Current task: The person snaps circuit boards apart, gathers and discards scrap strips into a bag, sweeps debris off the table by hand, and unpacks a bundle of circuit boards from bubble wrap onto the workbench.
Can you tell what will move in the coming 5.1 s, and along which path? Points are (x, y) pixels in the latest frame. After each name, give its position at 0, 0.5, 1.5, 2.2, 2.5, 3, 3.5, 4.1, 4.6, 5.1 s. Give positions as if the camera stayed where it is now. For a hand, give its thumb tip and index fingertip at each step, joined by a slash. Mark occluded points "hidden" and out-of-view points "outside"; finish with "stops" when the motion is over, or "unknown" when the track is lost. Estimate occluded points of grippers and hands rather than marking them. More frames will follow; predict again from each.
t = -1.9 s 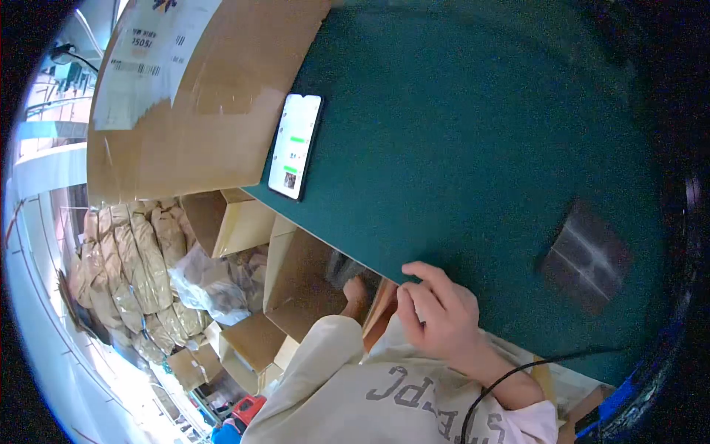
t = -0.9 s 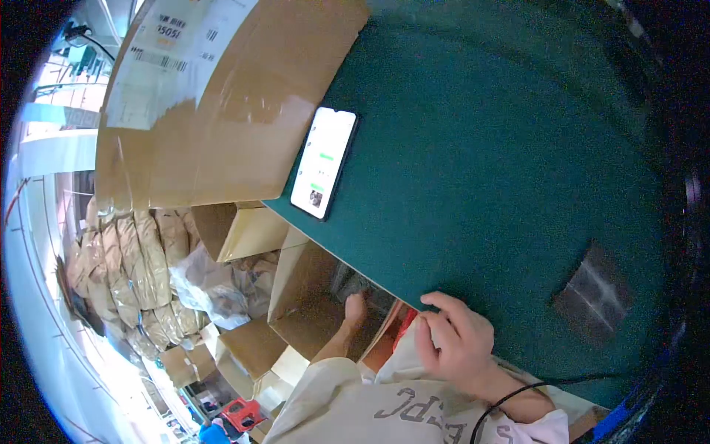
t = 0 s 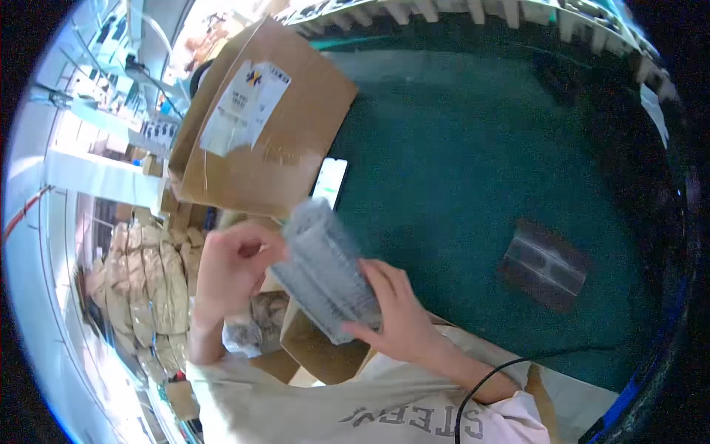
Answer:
bubble wrap around circuit boards: (331, 266) (416, 179) (453, 172) (492, 156) (485, 163) (476, 171) (473, 165) (453, 151) (457, 129) (474, 130)
bubble-wrapped bundle with yellow tape: (308, 286) (376, 183) (368, 163) stops
green circuit board panel: hidden hidden hidden hidden hidden hidden (487, 185) (486, 181) (553, 173) (550, 163)
left hand: (279, 256)/(281, 254) (406, 127)/(405, 113) (433, 169)/(439, 148) (493, 139)/(493, 122) (502, 152)/(472, 113) (491, 151)/(470, 117) (482, 141)/(459, 109) (452, 130)/(446, 113) (414, 93)/(431, 92) (434, 96)/(471, 93)
right hand: (354, 316)/(357, 271) (394, 245)/(420, 203) (516, 214)/(528, 169) (514, 189)/(518, 178) (503, 189)/(506, 181) (492, 196)/(496, 186) (510, 196)/(515, 193) (494, 186)/(499, 185) (557, 162)/(560, 160) (563, 154)/(564, 130)

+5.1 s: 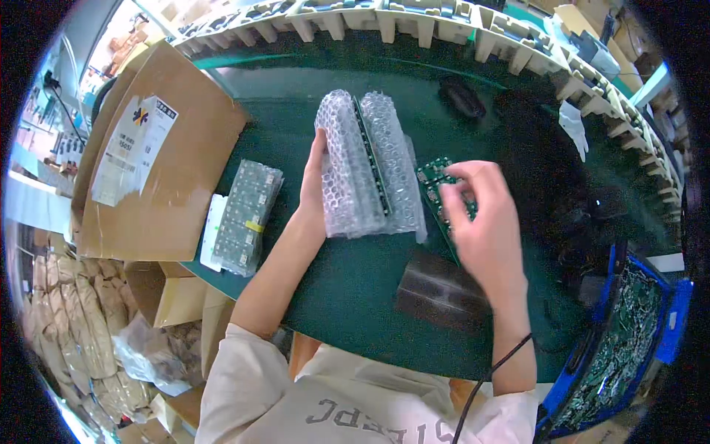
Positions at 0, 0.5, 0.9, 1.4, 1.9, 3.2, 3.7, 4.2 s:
bubble wrap around circuit boards: (361, 166) (355, 180) (356, 184) (332, 161) (351, 163) (371, 136) (380, 135) (323, 134)
green circuit board panel: (372, 155) (378, 180) (404, 186) (457, 195) (463, 209) stops
green circuit board panel: hidden hidden hidden hidden hidden (346, 126) (347, 134) (417, 123)
left hand: (319, 132)/(360, 126) (331, 142)/(386, 141) (352, 162)/(386, 152) (300, 139)/(314, 126) (312, 146)/(333, 129) (298, 133)/(363, 130) (333, 144)/(341, 132) (313, 140)/(315, 117)
right hand: (457, 194)/(461, 168) (397, 223)/(402, 199) (414, 208)/(421, 190) (477, 200)/(476, 199) (356, 230)/(357, 203) (360, 178)/(372, 146) (367, 182)/(364, 163) (458, 140)/(450, 128)

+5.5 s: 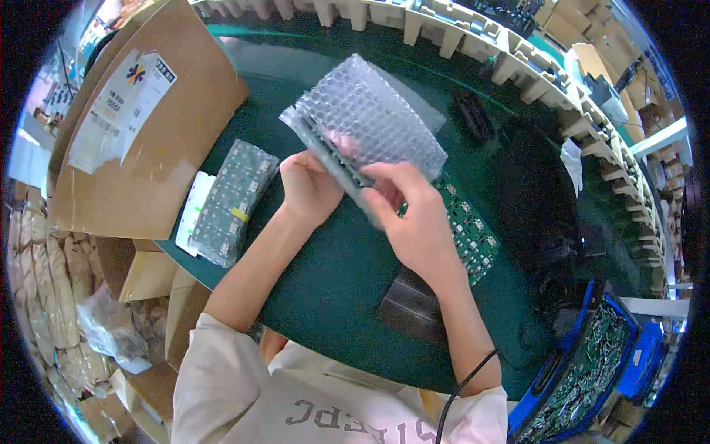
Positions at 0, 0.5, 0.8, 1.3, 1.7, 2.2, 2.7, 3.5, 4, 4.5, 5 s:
bubble wrap around circuit boards: (364, 124) (392, 119) (362, 124) (366, 123) (367, 124) (370, 114) (349, 138) (311, 128) (257, 74) (173, 203) (131, 368)
green circuit board panel: (336, 153) (366, 147) (446, 153) (463, 233) (463, 233) (463, 233) (463, 233) (463, 233) (463, 233) hidden hidden
green circuit board panel: hidden hidden (332, 148) (335, 151) (332, 146) (333, 143) (398, 136) (455, 210) stops
left hand: (320, 159)/(327, 138) (349, 148)/(358, 126) (322, 126)/(343, 119) (292, 115)/(324, 114) (276, 120)/(326, 116) (290, 116)/(339, 112) (305, 126)/(326, 144) (217, 119)/(238, 120) (74, 68)/(120, 7) (51, 242)/(62, 211) (63, 320)/(62, 298)
right hand: (370, 202)/(366, 183) (395, 182)/(395, 163) (494, 164)/(484, 150) (471, 184)/(466, 171) (364, 202)/(363, 179) (365, 192)/(365, 171) (442, 155)/(440, 148) (473, 194)/(474, 181) (355, 139)/(390, 85) (319, 93)/(328, 88) (101, 375)/(105, 366)

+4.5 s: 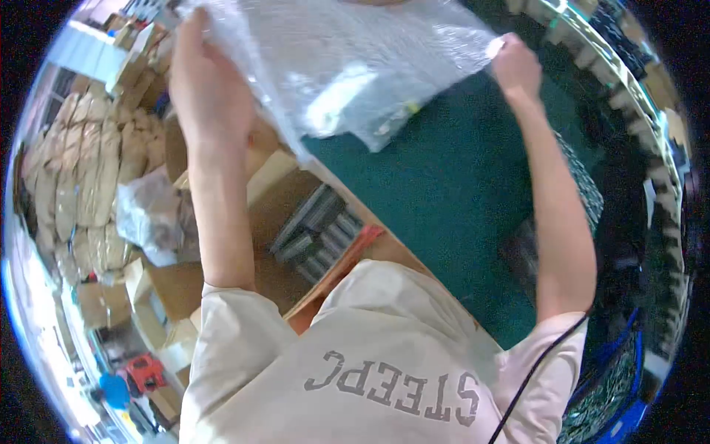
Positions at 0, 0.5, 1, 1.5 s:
bubble wrap around circuit boards: (349, 61) (194, 226) (254, 336) hidden
left hand: (179, 25)/(211, 6) (121, 140)/(131, 121) (240, 338)/(228, 345) (272, 306)/(260, 305)
right hand: (497, 43)/(499, 44) (147, 218)/(157, 211) (253, 262)/(254, 257) (292, 268)/(291, 253)

